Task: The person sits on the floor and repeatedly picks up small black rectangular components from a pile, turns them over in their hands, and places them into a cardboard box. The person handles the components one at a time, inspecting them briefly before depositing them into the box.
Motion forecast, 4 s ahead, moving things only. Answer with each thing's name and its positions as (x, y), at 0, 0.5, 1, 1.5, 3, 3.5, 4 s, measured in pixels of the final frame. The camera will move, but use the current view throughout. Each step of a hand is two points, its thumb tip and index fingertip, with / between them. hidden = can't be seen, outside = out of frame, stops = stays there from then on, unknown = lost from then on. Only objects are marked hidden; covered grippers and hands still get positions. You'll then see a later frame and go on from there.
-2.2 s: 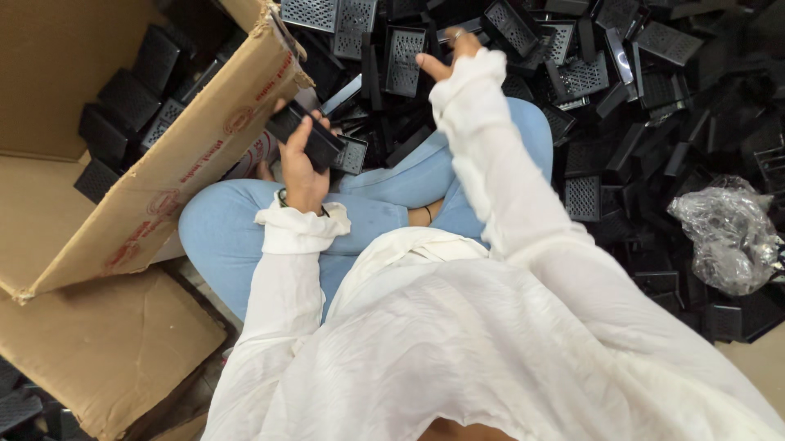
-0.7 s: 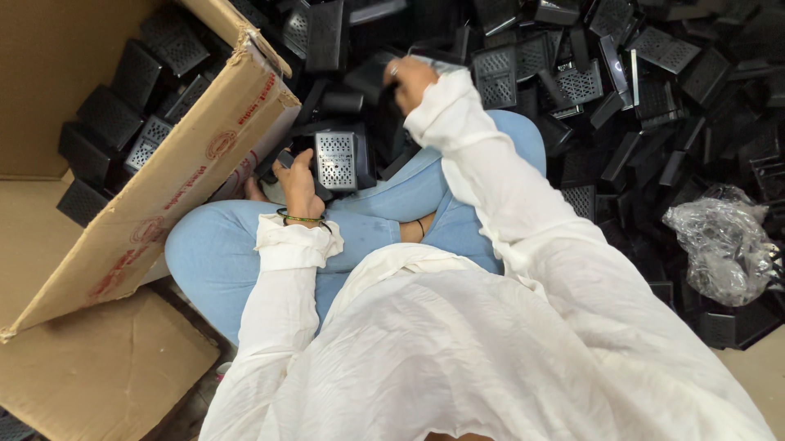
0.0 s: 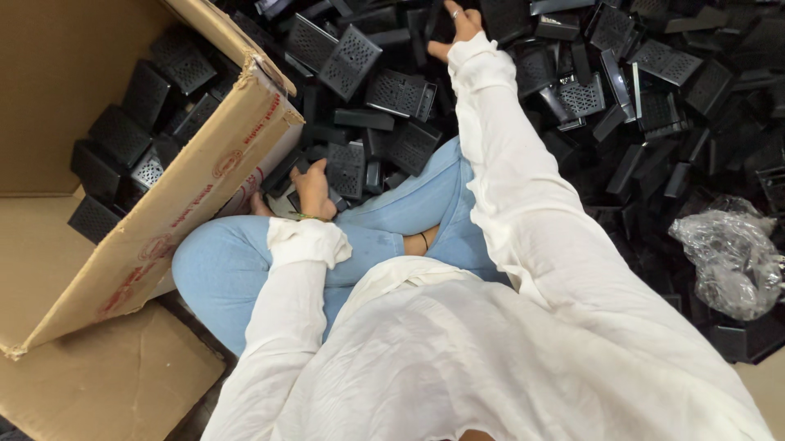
black rectangular grater component: (446, 25) (360, 100) (391, 158) (391, 158) (391, 158) (391, 158) hidden
black rectangular grater component: hidden hidden hidden hidden (358, 117) (351, 130) (331, 157)
left hand: (323, 153)/(304, 144) (344, 141)/(328, 131) (349, 134)/(332, 125) (349, 132)/(326, 124) (343, 128)/(337, 142) (330, 147)/(337, 144) (265, 146)/(309, 119)
right hand: (424, 44)/outside (381, 128)/(365, 115) (423, 6)/outside (401, 15)/outside (400, 111)/(417, 81) (369, 146)/(360, 120) (338, 174)/(340, 132)

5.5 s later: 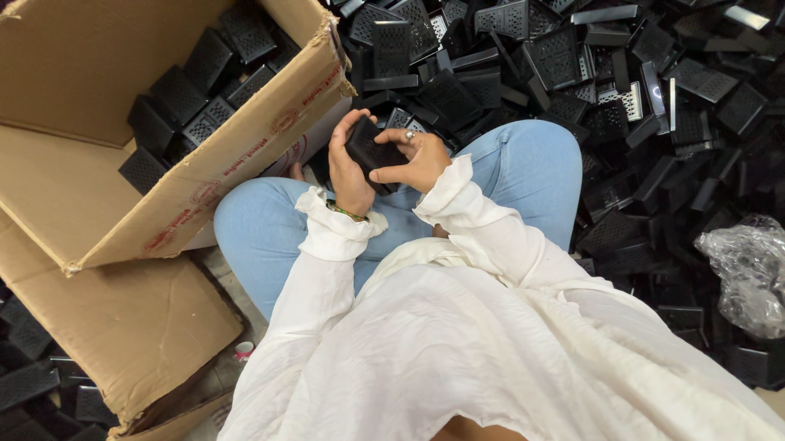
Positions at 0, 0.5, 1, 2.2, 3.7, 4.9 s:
black rectangular grater component: (374, 149) (372, 148) (381, 149) (378, 146) hidden (195, 75)
black rectangular grater component: (450, 99) (450, 99) (450, 99) (450, 99) (444, 84) (377, 141)
left hand: (334, 132)/(358, 113) (335, 129)/(356, 110) (374, 136)/(367, 119) (338, 128)/(364, 111) (302, 87)/(310, 79) (359, 119)/(382, 117)
right hand: (378, 177)/(377, 142) (377, 179)/(376, 146) (376, 177)/(380, 140) (378, 175)/(381, 143) (461, 77)/(465, 69) (397, 171)/(401, 147)

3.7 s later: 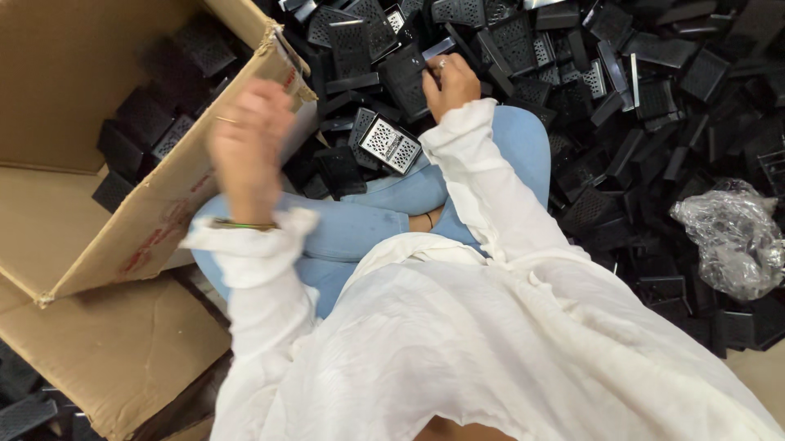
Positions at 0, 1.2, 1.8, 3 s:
black rectangular grater component: (406, 80) (340, 144) (342, 140) (204, 100)
left hand: (257, 98)/(267, 89) (324, 123)/(349, 119) (287, 126)/(331, 100) (216, 108)/(165, 84)
right hand: (424, 71)/(427, 62) (368, 171)/(368, 147) (353, 170)/(357, 139) (395, 94)/(406, 75)

